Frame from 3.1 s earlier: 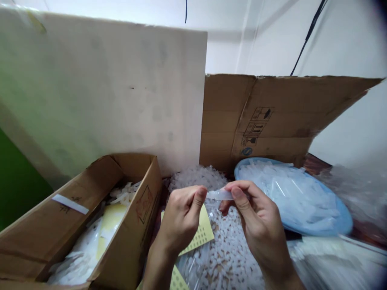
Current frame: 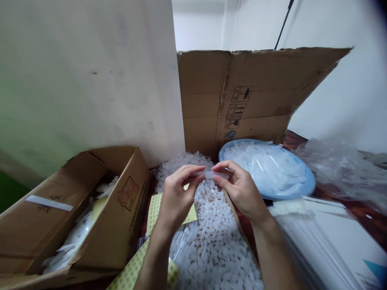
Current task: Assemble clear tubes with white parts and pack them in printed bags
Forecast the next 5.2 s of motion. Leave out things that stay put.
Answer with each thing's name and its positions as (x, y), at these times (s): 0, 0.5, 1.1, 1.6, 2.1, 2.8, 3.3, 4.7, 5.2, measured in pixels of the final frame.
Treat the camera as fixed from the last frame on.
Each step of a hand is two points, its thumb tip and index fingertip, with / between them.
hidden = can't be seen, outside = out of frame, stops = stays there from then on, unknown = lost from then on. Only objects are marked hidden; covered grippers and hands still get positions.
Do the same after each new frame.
clear plastic tube: (212, 174) (201, 174) (180, 188) hidden hidden hidden hidden hidden hidden
clear plastic tube: hidden hidden hidden hidden hidden (260, 181) (234, 175) (211, 185) (215, 187)
left hand: (204, 176)/(208, 171) (189, 163)/(175, 155) (147, 159)/(160, 162) (200, 171)/(212, 168) (213, 221)/(214, 216) (207, 216)/(213, 219) (207, 178)/(204, 180) (205, 189)/(202, 196) (210, 192)/(198, 191)
right hand: (211, 174)/(214, 170) (200, 175)/(204, 172) (181, 187)/(177, 189) (213, 168)/(210, 181) (245, 176)/(242, 180) (261, 184)/(257, 179) (228, 168)/(234, 158) (211, 185)/(208, 185) (211, 187)/(208, 187)

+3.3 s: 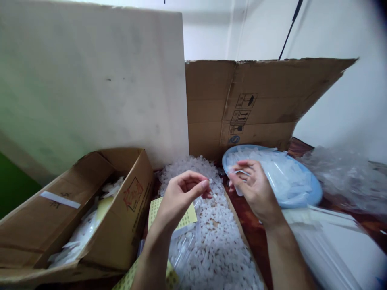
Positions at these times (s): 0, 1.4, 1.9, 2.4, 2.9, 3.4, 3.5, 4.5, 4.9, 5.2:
clear plastic tube: (238, 180) (215, 188) (219, 191) (222, 186) (218, 187) (206, 183) (209, 189) (223, 181) (216, 180) (206, 177)
left hand: (212, 182)/(208, 184) (209, 193)/(206, 199) (214, 195)/(202, 194) (207, 187)/(218, 184) (203, 184)/(208, 187) (193, 178)/(199, 178) (188, 174)/(194, 172) (204, 171)/(210, 177) (198, 171)/(197, 165) (190, 169)/(185, 160)
right hand: (232, 173)/(238, 164) (216, 189)/(212, 188) (215, 191)/(212, 191) (218, 185)/(216, 186) (216, 184)/(217, 189) (206, 186)/(204, 185) (208, 189)/(206, 192) (208, 180)/(207, 174) (203, 179)/(200, 168) (201, 183)/(198, 180)

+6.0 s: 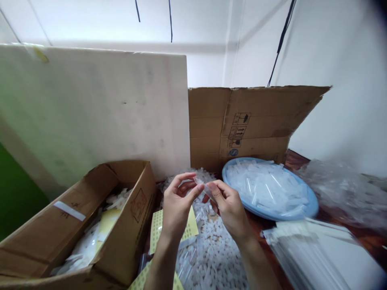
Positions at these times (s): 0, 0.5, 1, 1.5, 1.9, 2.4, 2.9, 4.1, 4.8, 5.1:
clear plastic tube: (204, 187) (197, 187) (197, 189) (196, 191) (190, 192) (181, 207) hidden hidden hidden hidden
clear plastic tube: hidden hidden hidden hidden hidden hidden hidden (251, 188) (218, 189) (215, 189)
left hand: (204, 185)/(196, 176) (197, 184)/(189, 176) (194, 185)/(186, 172) (188, 177)/(188, 169) (172, 173)/(174, 167) (157, 172)/(172, 171) (191, 187)/(200, 192) (216, 213)/(221, 217) (202, 181)/(202, 186) (203, 182)/(204, 185)
right hand: (210, 182)/(205, 196) (204, 188)/(199, 187) (203, 189)/(197, 200) (197, 189)/(197, 198) (191, 195)/(196, 194) (187, 203)/(192, 224) (222, 182)/(220, 192) (246, 185)/(246, 185) (211, 188)/(214, 184) (210, 189)/(214, 187)

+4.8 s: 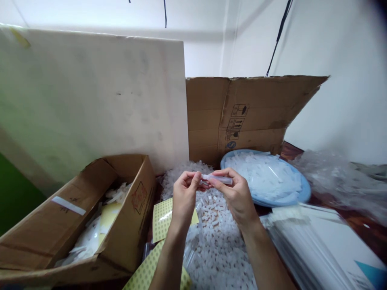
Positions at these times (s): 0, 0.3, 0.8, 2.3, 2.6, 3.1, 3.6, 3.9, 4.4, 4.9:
clear plastic tube: (218, 179) (215, 179) (213, 182) (216, 177) (214, 178) (211, 182) (208, 178) (209, 185) (202, 177) (200, 175)
left hand: (202, 172)/(202, 177) (203, 173)/(204, 176) (209, 175)/(208, 178) (199, 176)/(201, 177) (194, 169)/(192, 170) (194, 169)/(192, 170) (204, 173)/(202, 172) (205, 175)/(206, 171) (197, 171)/(196, 168) (192, 170)/(191, 166)
right hand: (211, 178)/(214, 174) (210, 178)/(214, 177) (212, 179)/(216, 181) (216, 177)/(220, 181) (215, 179)/(210, 169) (209, 181)/(209, 186) (208, 175)/(206, 177) (210, 174)/(212, 179) (206, 176)/(202, 181) (207, 174)/(204, 189)

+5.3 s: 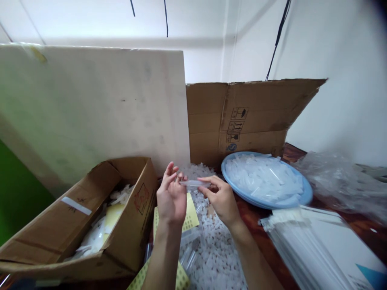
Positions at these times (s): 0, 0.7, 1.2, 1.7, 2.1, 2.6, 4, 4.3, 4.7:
clear plastic tube: (195, 184) (188, 192) hidden hidden hidden hidden hidden hidden hidden
clear plastic tube: hidden hidden hidden hidden hidden (239, 180) (226, 181) (211, 177) (209, 181)
left hand: (177, 174)/(173, 164) (160, 173)/(165, 167) (189, 173)/(198, 166) (217, 219)/(220, 214) (215, 240)/(218, 235) (215, 204)/(216, 207) (199, 176)/(197, 177) (200, 176)/(199, 177) (200, 178)/(200, 180)
right hand: (198, 186)/(197, 181) (192, 189)/(192, 192) (224, 171)/(219, 182) (249, 186)/(252, 194) (247, 186)/(248, 191) (230, 179)/(230, 180) (226, 171)/(224, 165) (218, 172)/(223, 173) (206, 181)/(211, 180)

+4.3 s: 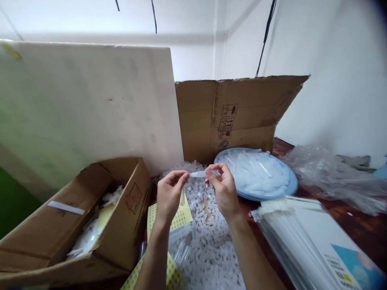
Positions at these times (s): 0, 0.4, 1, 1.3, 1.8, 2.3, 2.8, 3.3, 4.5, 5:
clear plastic tube: (201, 174) (199, 178) (201, 180) (206, 194) (207, 199) (204, 193) (199, 184) (196, 187) (195, 180) (195, 184)
left hand: (189, 174)/(189, 174) (190, 176)/(190, 177) (195, 178)/(196, 179) (198, 195)/(200, 198) (194, 201)/(194, 203) (194, 197)/(194, 199) (193, 185)/(193, 184) (193, 189)/(196, 186) (188, 177)/(186, 175) (189, 179)/(188, 177)
right hand: (207, 169)/(212, 170) (196, 178)/(201, 177) (197, 183)/(202, 182) (209, 198)/(206, 198) (208, 201)/(208, 201) unknown

